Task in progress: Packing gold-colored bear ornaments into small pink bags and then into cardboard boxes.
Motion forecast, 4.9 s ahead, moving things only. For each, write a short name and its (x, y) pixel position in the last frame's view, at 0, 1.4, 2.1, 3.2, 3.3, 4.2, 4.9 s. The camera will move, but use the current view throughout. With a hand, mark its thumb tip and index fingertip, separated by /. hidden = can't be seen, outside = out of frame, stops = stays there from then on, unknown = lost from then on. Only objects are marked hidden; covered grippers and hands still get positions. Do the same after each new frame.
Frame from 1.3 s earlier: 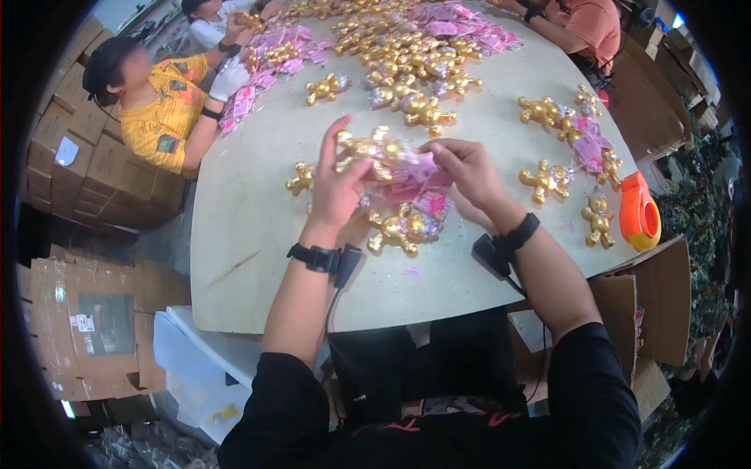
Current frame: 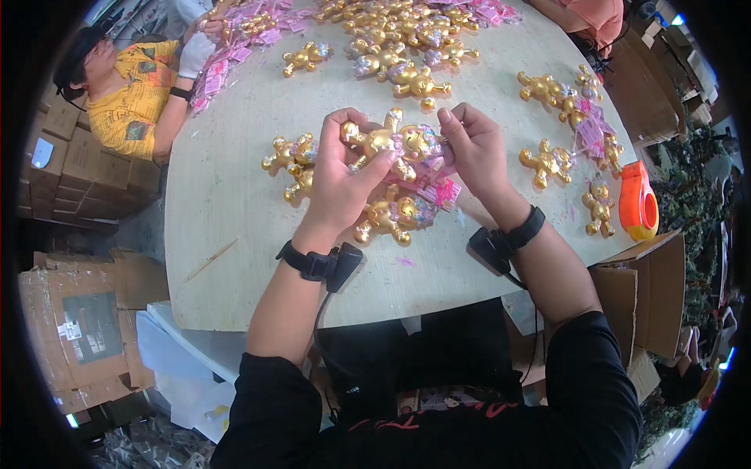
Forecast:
gold bear ornament: (390, 142) (392, 148) (397, 158) (384, 140) (384, 139) (398, 147) (400, 151)
pink hang tag: (432, 166) (427, 174) (426, 181) (434, 170) (431, 173) (442, 174) (443, 176)
left hand: (393, 153)/(368, 120) (393, 165)/(373, 129) (397, 175)/(381, 136) (376, 144)/(354, 117) (373, 145)/(353, 118) (395, 157)/(370, 130) (397, 159)/(373, 133)
right hand: (440, 113)/(441, 131) (441, 124)/(437, 128) (435, 131)/(429, 142) (437, 113)/(429, 131) (431, 115)/(427, 134) (443, 110)/(459, 140) (441, 115)/(454, 142)

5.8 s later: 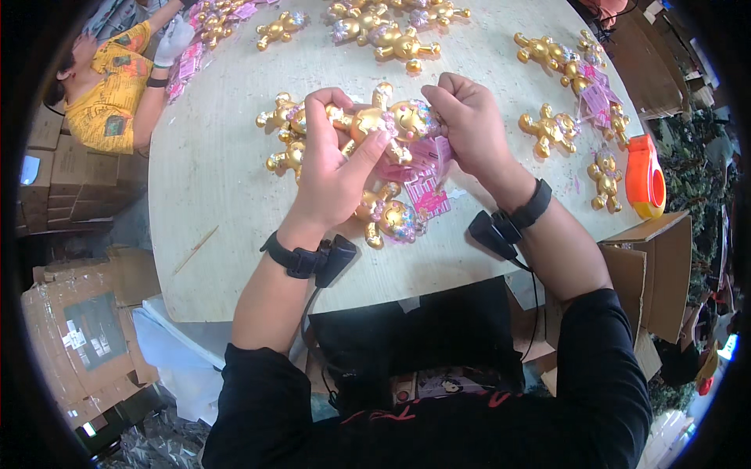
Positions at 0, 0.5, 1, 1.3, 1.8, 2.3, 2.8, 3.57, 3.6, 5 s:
gold bear ornament: (385, 123) (385, 118) (317, 93) (303, 90) (324, 96) (315, 94) (410, 69) (367, 63) stops
gold bear ornament: hidden hidden hidden hidden hidden hidden hidden (354, 144) (357, 143) (375, 180)
pink hang tag: (429, 154) (427, 149) (390, 111) (367, 105) (411, 108) (421, 116) (421, 95) (405, 133) (406, 134) (411, 140)
left hand: (383, 133)/(355, 104) (382, 127)/(354, 97) (299, 104)/(283, 74) (296, 101)/(270, 77) (319, 108)/(296, 87) (330, 105)/(293, 83) (450, 39)/(401, 41) (316, 133)/(375, 132) (323, 142)/(381, 141) (358, 167)/(366, 197)
right hand: (425, 90)/(444, 113) (420, 85)/(437, 108) (437, 87)/(435, 83) (435, 119)/(433, 112) (448, 76)/(441, 72) (445, 61)/(427, 72) (446, 66)/(442, 62) (406, 88)/(397, 92) (405, 90)/(397, 96) (402, 119)/(429, 144)

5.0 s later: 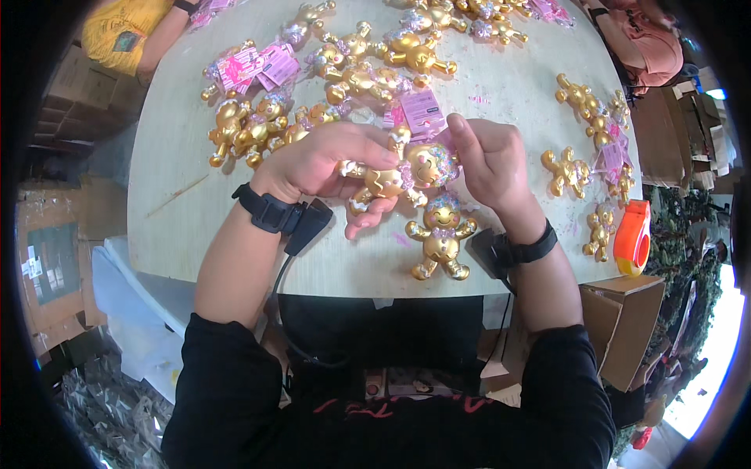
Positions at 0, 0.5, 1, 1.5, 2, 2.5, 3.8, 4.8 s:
gold bear ornament: (401, 172) (413, 163) (415, 164) (416, 166) (425, 160) (431, 145) (371, 84) (383, 88)
pink hang tag: (446, 143) (458, 131) (457, 135) (457, 136) hidden hidden (417, 125) hidden
left hand: (394, 156)/(390, 188) (399, 150)/(402, 179) (407, 150)/(410, 181) (414, 159)/(414, 185) (416, 178)/(425, 174) (414, 169)/(434, 111) (343, 68)/(351, 76) (395, 105)/(396, 94)
right hand: (447, 121)/(460, 153) (468, 103)/(467, 145) (468, 106)/(467, 146) (462, 109)/(466, 150) (452, 110)/(457, 151) (465, 97)/(456, 139) (448, 111)/(436, 112) (405, 176)/(409, 167)

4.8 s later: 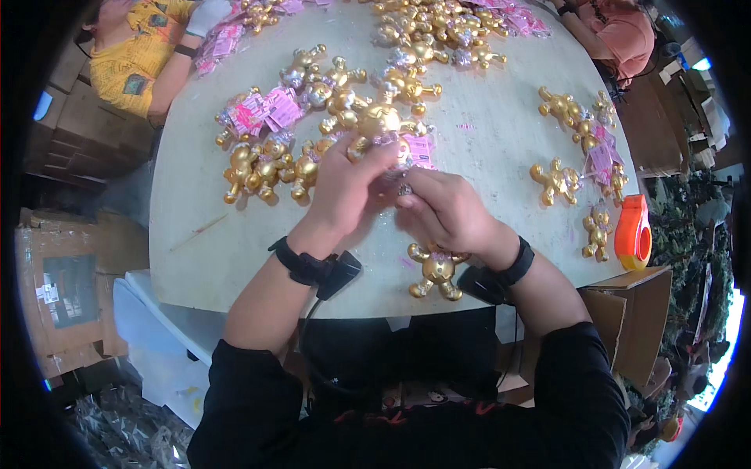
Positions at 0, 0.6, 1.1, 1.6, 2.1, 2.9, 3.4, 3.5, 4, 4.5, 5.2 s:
gold bear ornament: (378, 129) (374, 139) (374, 139) (373, 141) (373, 139) (376, 142) (377, 141) (373, 135) (292, 75) (360, 56) (433, 38)
pink hang tag: hidden hidden hidden hidden hidden (419, 217) (426, 223) (422, 216) (478, 76) outside outside
gold bear ornament with pink tag: hidden hidden hidden hidden hidden hidden hidden hidden (360, 220) (438, 225) (308, 238)
gold bear ornament with pink tag: (437, 267) (437, 267) (437, 267) (437, 267) (437, 267) (437, 267) (437, 267) (437, 267) (437, 267) (476, 179) (438, 226)
left hand: (389, 143)/(390, 133) (373, 135)/(407, 134) (383, 140)/(412, 144) (376, 135)/(405, 143) (372, 138)/(402, 145) (387, 148)/(413, 153) (392, 145)/(414, 152) (387, 138)/(415, 146) (248, 106)/(303, 59) (456, 148)/(424, 105) (315, 116)/(351, 97)
right hand: (404, 205)/(407, 197) (407, 197)/(415, 194) (409, 198)/(414, 193) (413, 194)/(418, 194) (416, 203)/(419, 199) (418, 210)/(422, 208) (413, 193)/(414, 198) (411, 197)/(414, 200) (476, 106)/(459, 111) outside (556, 13)/(512, 25)

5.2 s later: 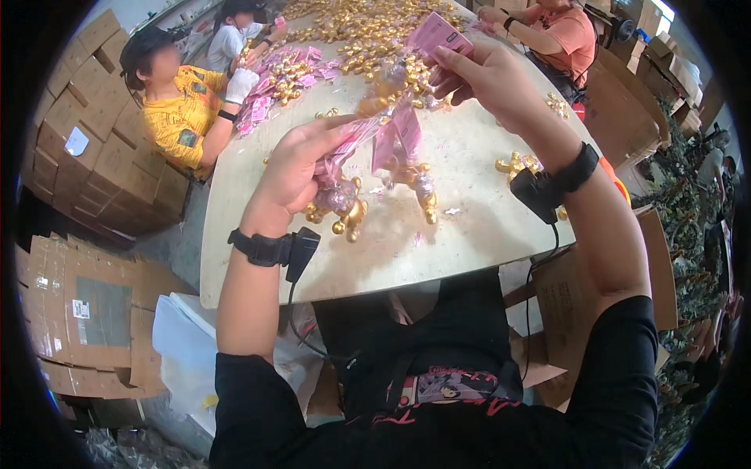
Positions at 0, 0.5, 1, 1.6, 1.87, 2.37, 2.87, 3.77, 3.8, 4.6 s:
gold bear ornament: (390, 84) (406, 111) (397, 195) (420, 225) (414, 208) hidden hidden hidden hidden hidden
pink hang tag: (439, 38) (451, 55) (425, 145) (418, 159) (423, 158) hidden hidden hidden hidden hidden
gold bear ornament with pink tag: (340, 204) (371, 218) (381, 212) (411, 237) (411, 222) (373, 245) stops
gold bear ornament with pink tag: (419, 188) (419, 203) (437, 216) (443, 241) (431, 225) (464, 257) stops
white plastic bag: (205, 363) (205, 363) (205, 363) (205, 363) (205, 363) (205, 363) (210, 390) (202, 371) (202, 372) (265, 349)
left hand: (342, 127)/(358, 121) (415, 173)/(400, 150) (402, 133)/(406, 137) (409, 135)/(425, 146) (412, 158)/(396, 149) (332, 320)/(314, 309) (249, 358)/(237, 352) (205, 402)/(202, 390) (211, 403)/(209, 390) (191, 329)/(174, 318)
right hand: (439, 51)/(427, 66) (443, 62)/(434, 83) (439, 164)/(458, 130) (446, 186)/(450, 170) (494, 137)/(492, 131) (485, 187)/(478, 180) (491, 197)/(485, 188) (502, 218)/(492, 210) (503, 218)/(493, 210) (494, 219)/(485, 208)

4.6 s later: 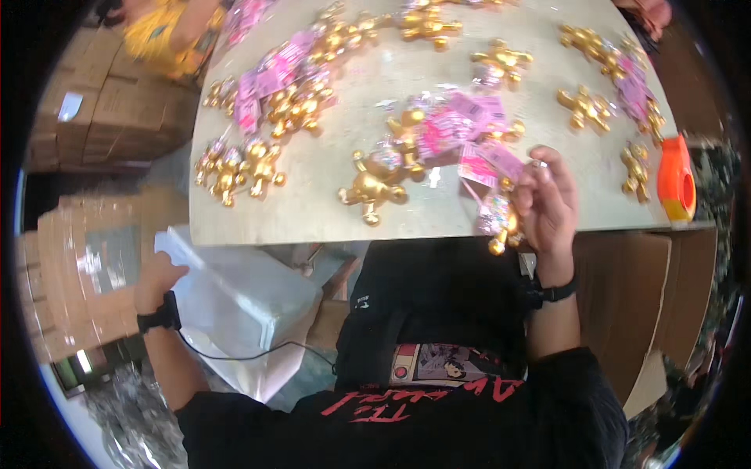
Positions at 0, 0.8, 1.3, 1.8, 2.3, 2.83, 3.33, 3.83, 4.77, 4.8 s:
gold bear ornament: (428, 25) (428, 25) (428, 25) (428, 25) (442, 2) (415, 87) (394, 147) (398, 147) (394, 153) (393, 153)
gold bear ornament with pink tag: hidden (263, 16) (246, 136) hidden hidden hidden hidden hidden hidden hidden
left hand: (183, 270)/(168, 259) (278, 17)/(276, 22) (204, 146)/(224, 120) (341, 26)/(330, 8) (413, 19)/(414, 6) (370, 68)/(418, 54) (399, 124)/(437, 96) (415, 131)/(447, 101) (408, 139)/(431, 107) (408, 138)/(430, 106)
right hand: (542, 171)/(533, 151) (497, 159)/(480, 152) (525, 170)/(513, 165) (525, 161)/(518, 156) (516, 166)/(508, 154) (479, 173)/(490, 159) (447, 202)/(460, 189) (454, 205)/(463, 189) (458, 197)/(462, 191) (458, 197)/(462, 190)

